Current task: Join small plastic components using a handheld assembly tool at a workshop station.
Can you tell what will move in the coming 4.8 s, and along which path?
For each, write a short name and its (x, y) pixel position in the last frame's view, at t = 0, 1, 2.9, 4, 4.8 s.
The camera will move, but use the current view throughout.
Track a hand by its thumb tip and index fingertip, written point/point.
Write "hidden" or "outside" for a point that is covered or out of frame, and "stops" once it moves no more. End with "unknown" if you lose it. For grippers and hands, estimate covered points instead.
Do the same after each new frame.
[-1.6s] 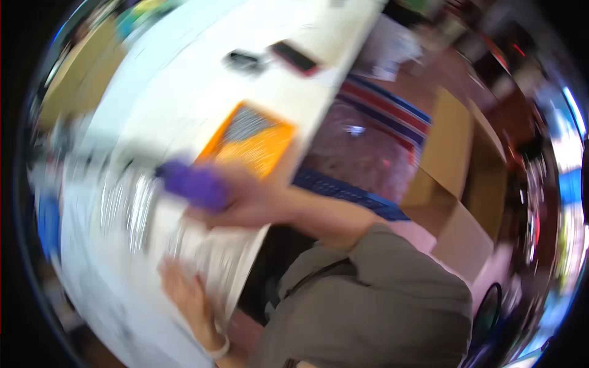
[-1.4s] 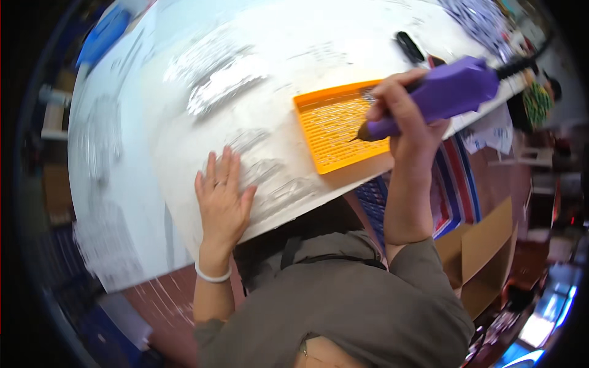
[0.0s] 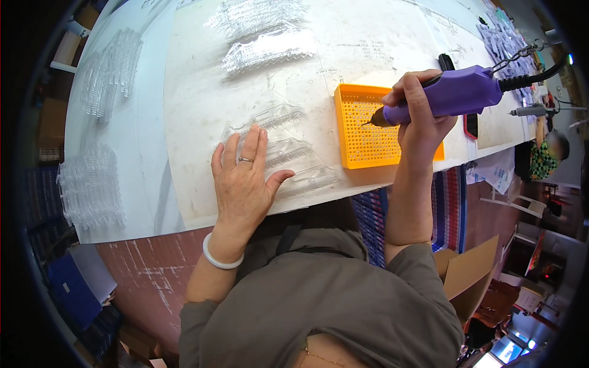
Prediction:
purple electric screwdriver: (446, 96) (352, 34) (446, 86) (443, 95) (323, 28)
clear plastic component: (265, 121) (255, 126) (260, 120) (262, 121) (252, 126)
left hand: (292, 172)/(260, 134) (300, 166)/(275, 124) (298, 169)/(272, 125) (301, 167)/(274, 124) (305, 170)/(272, 125)
right hand: (409, 79)/(411, 77) (288, 37)/(291, 34) (406, 67)/(411, 63) (403, 78)/(406, 78) (259, 41)/(265, 34)

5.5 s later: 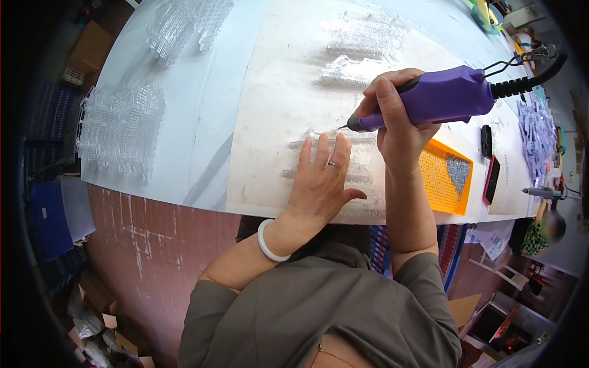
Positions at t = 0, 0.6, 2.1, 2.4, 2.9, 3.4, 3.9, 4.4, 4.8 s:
purple electric screwdriver: (433, 98) (394, 78) (488, 177) (487, 177) (503, 176) (403, 89) (392, 86) (369, 72) (494, 133)
clear plastic component: (331, 139) (329, 139) (341, 136) (341, 137) (340, 136) (337, 137) (333, 138) (331, 138) (343, 132)
left hand: (361, 196)/(348, 144) (357, 190)/(345, 145) (345, 190)/(334, 144) (344, 190)/(334, 145) (346, 193)/(336, 148) (350, 194)/(335, 147) (350, 196)/(335, 147) (353, 195)/(334, 145) (350, 191)/(335, 144)
right hand: (380, 83)/(387, 81) (337, 85)/(342, 79) (467, 156)/(468, 154) (461, 160)/(463, 159) (487, 150)/(493, 147) (333, 83)/(346, 77) (328, 83)/(340, 76) (301, 87)/(309, 75) (475, 100)/(479, 94)

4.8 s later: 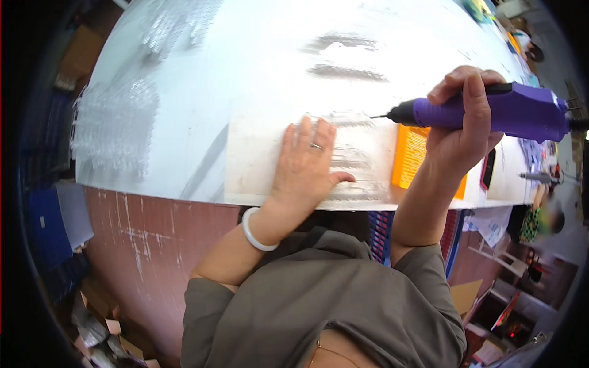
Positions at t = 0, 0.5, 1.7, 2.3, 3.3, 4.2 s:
purple electric screwdriver: (492, 111) (498, 180) (488, 170) (497, 176) (462, 142) (453, 122)
clear plastic component: (341, 119) (329, 99) stops
clear plastic component: (348, 158) (333, 156) hidden (331, 150) stops
left hand: (349, 177)/(333, 130) (339, 195)/(345, 166) unknown
right hand: (473, 80)/(477, 74) (483, 157)/(485, 156) (469, 148)/(471, 147) (482, 151)/(486, 150) (424, 117)/(429, 115) (403, 109)/(408, 106)

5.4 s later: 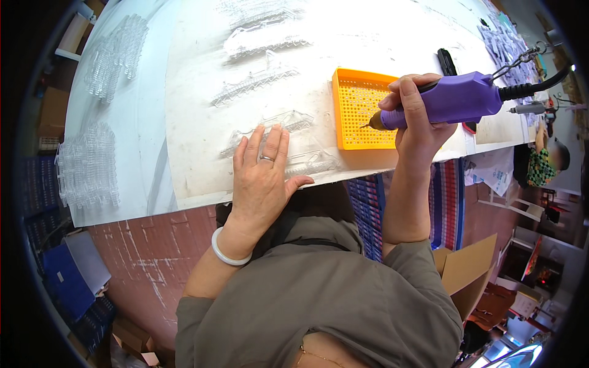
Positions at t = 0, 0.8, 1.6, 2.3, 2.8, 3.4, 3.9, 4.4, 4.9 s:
purple electric screwdriver: (445, 101) (406, 76) (300, 49) (278, 53) (390, 47) (447, 100) (441, 99) (450, 99) (274, 64)
right hand: (407, 82)/(409, 80) (340, 58)/(355, 47) (240, 67)/(242, 64) (221, 85)/(224, 81) (332, 35)/(338, 27) (404, 78)/(408, 79) (403, 78)/(406, 80) (409, 76)/(417, 71) (225, 75)/(232, 64)

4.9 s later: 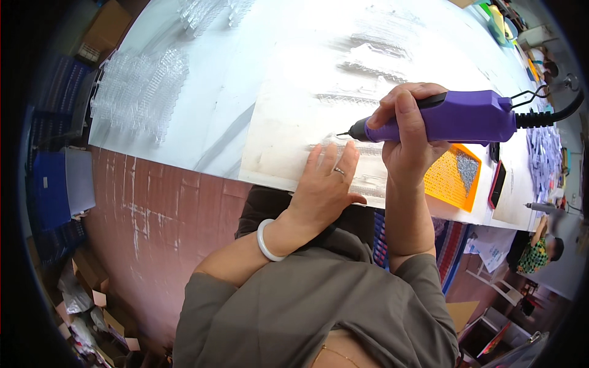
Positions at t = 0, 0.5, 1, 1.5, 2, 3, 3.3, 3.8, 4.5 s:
purple electric screwdriver: (446, 118) (434, 119) (419, 99) (399, 84) (504, 198) (500, 202) (502, 203) (497, 195) (496, 191)
clear plastic component: (348, 148) (346, 148) (346, 147) (347, 148) (357, 143) (355, 102) stops
clear plastic component: (368, 187) (368, 187) (368, 187) (368, 187) (368, 187) (374, 184) (377, 161) (383, 165) (380, 161)
left hand: (361, 200)/(354, 153) (362, 201)/(355, 151) (363, 200)/(354, 153) (364, 198)/(353, 157) (342, 164)/(352, 151) (353, 192)/(367, 182) (357, 170)/(372, 160) outside (361, 194)/(372, 165)
right hand: (403, 98)/(412, 94) (395, 95)/(405, 94) (368, 85)/(374, 81) (337, 92)/(348, 81) (490, 175)/(501, 173) (483, 179)/(486, 179) (488, 178)/(491, 179) (487, 170)/(489, 168) (478, 166)/(478, 166)

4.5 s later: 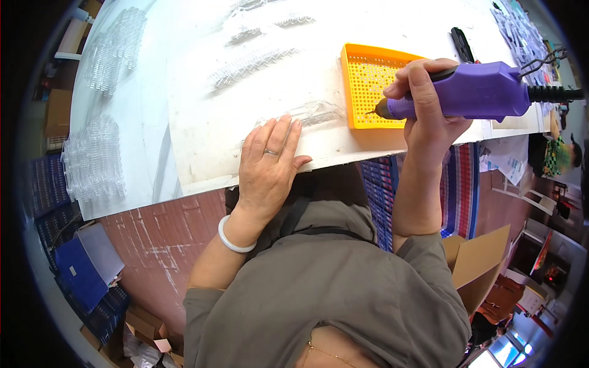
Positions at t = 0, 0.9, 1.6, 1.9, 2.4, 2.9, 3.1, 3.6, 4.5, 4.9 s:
purple electric screwdriver: (463, 93) hidden (414, 66) (403, 49) (471, 62) (456, 77) (452, 77) (448, 76) (355, 38) (337, 38)
clear plastic component: (300, 117) (292, 123) (292, 121) (292, 121) (292, 122) (295, 120) (296, 119) (295, 118) (283, 125) (282, 125)

